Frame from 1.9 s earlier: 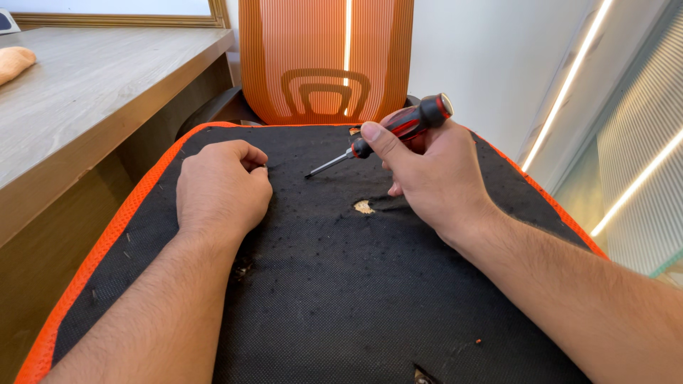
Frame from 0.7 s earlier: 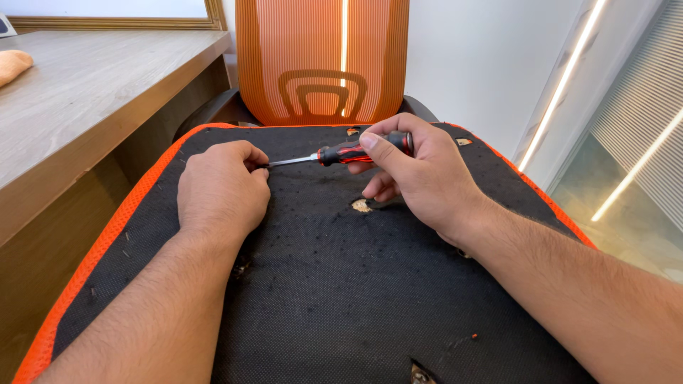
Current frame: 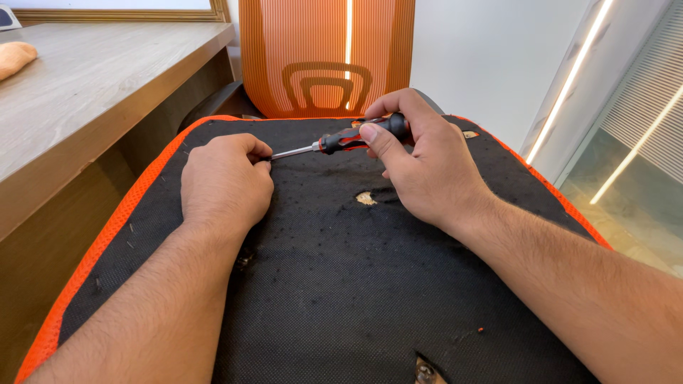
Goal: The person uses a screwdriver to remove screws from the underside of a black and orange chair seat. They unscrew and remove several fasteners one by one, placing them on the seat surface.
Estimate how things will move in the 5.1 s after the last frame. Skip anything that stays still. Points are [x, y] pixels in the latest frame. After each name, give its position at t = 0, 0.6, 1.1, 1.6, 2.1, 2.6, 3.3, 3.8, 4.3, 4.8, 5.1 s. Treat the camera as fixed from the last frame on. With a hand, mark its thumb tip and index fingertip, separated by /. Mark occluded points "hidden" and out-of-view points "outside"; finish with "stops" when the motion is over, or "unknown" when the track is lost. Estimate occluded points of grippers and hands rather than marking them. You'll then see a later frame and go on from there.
red and black screwdriver: [344, 140] [347, 146] [339, 141] [343, 126] [335, 117] [315, 93] [319, 95] [330, 109] [332, 103] [327, 108] [327, 105]
left hand: [265, 165]/[269, 157] [269, 173]/[268, 163] [266, 167]/[267, 160] [266, 166]/[267, 159] [267, 166]/[271, 159] [276, 164]/[271, 157] [286, 158]/[276, 159] [291, 151]/[283, 151] [290, 149]/[284, 147] [286, 152]/[282, 147] [288, 163]/[280, 147]
right hand: [367, 131]/[371, 122] [374, 128]/[377, 115] [359, 117]/[367, 121] [361, 96]/[372, 84] [344, 110]/[363, 68] [299, 102]/[303, 96] [297, 105]/[301, 93] [311, 115]/[317, 85] [319, 113]/[328, 87] [317, 117]/[322, 83] [310, 113]/[317, 110]

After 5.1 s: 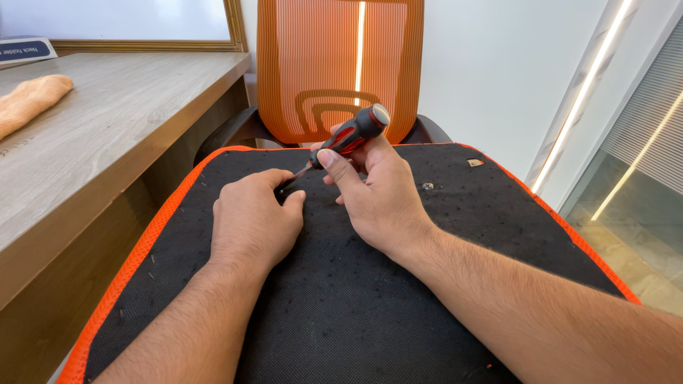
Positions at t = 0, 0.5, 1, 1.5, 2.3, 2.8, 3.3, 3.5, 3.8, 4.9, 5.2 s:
red and black screwdriver: [338, 144] [341, 151] [347, 151] [336, 154] [343, 151] [348, 153] [347, 154] [353, 151] stops
left hand: [301, 196]/[293, 179] [312, 201]/[291, 176] [312, 201]/[294, 181] [296, 197]/[295, 190] [282, 195]/[282, 183] [282, 197]/[285, 184] [279, 190]/[286, 191] [280, 195]/[282, 190] stops
right hand: [323, 153]/[329, 148] [321, 160]/[334, 147] [329, 157]/[347, 132] [339, 135]/[363, 99] [353, 136]/[367, 110] [357, 136]/[373, 109] [356, 137]/[372, 112] [365, 130]/[379, 110] [372, 128]/[383, 110] stops

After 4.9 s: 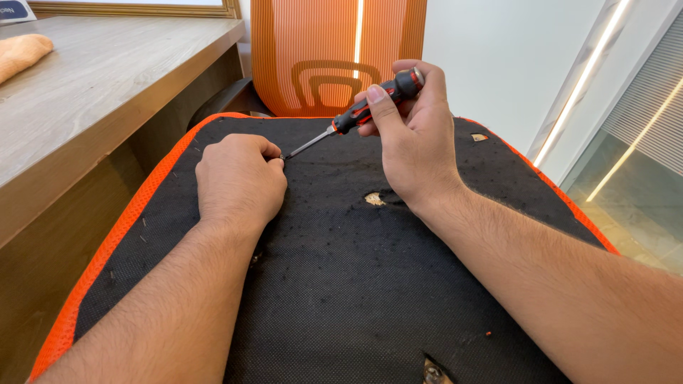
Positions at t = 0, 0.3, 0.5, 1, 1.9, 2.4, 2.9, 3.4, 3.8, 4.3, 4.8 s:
right hand: [378, 89]/[390, 72] [374, 86]/[387, 68] [373, 94]/[396, 65] [381, 98]/[393, 89] [375, 101]/[391, 88] [371, 103]/[393, 69] [368, 102]/[387, 75] [372, 95]/[388, 67] [373, 89]/[383, 74] [367, 95]/[384, 94] [372, 101]/[386, 88]

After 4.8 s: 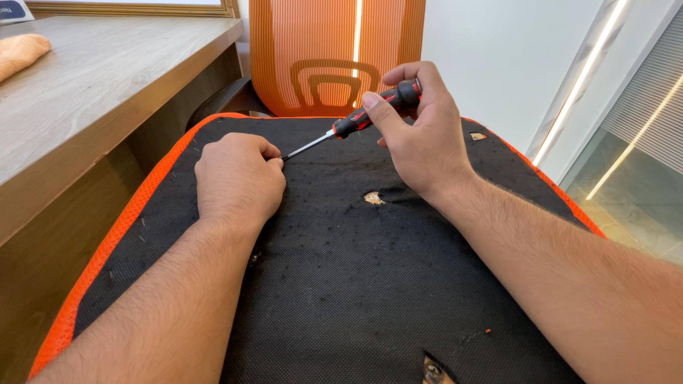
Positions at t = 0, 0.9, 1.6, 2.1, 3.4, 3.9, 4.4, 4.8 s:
right hand: [372, 99]/[385, 86] [379, 93]/[392, 108] [389, 96]/[393, 101] [387, 100]/[387, 78] [377, 98]/[388, 90] [381, 105]/[393, 84] stops

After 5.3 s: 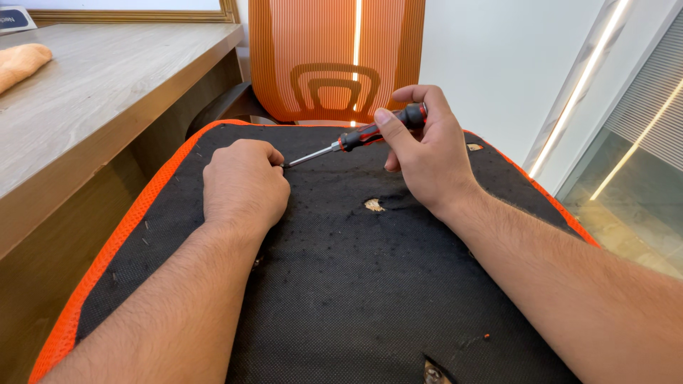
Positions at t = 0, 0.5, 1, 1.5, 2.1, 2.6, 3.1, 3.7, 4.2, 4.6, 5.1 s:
right hand: [382, 113]/[393, 101] [383, 113]/[394, 91] [381, 115]/[394, 115] [375, 116]/[388, 100] [380, 122]/[391, 97] [381, 117]/[391, 99] [384, 116]/[394, 107] [385, 111]/[390, 102] [386, 113]/[394, 103] [384, 117]/[394, 95] [383, 119]/[395, 101]

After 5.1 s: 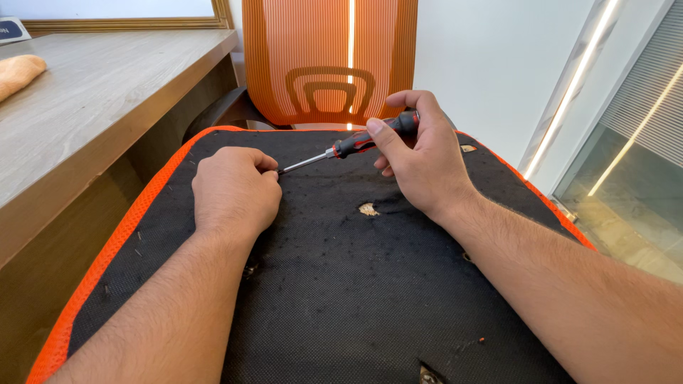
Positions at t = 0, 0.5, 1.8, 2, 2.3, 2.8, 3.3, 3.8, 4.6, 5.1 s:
left hand: [274, 176]/[275, 172] [274, 176]/[273, 176] [283, 181]/[271, 182] [299, 187]/[275, 186] [304, 188]/[274, 191] [308, 191]/[276, 167] [311, 194]/[278, 174] [308, 189]/[279, 169] [302, 181]/[298, 179] [270, 181]/[273, 177]
right hand: [377, 125]/[388, 106] [375, 124]/[391, 107] [371, 127]/[383, 99] [376, 129]/[388, 106] [378, 131]/[387, 117] [381, 124]/[394, 109] [384, 127]/[390, 131] [381, 131]/[379, 148] [395, 128]/[390, 136] [383, 130]/[382, 137]

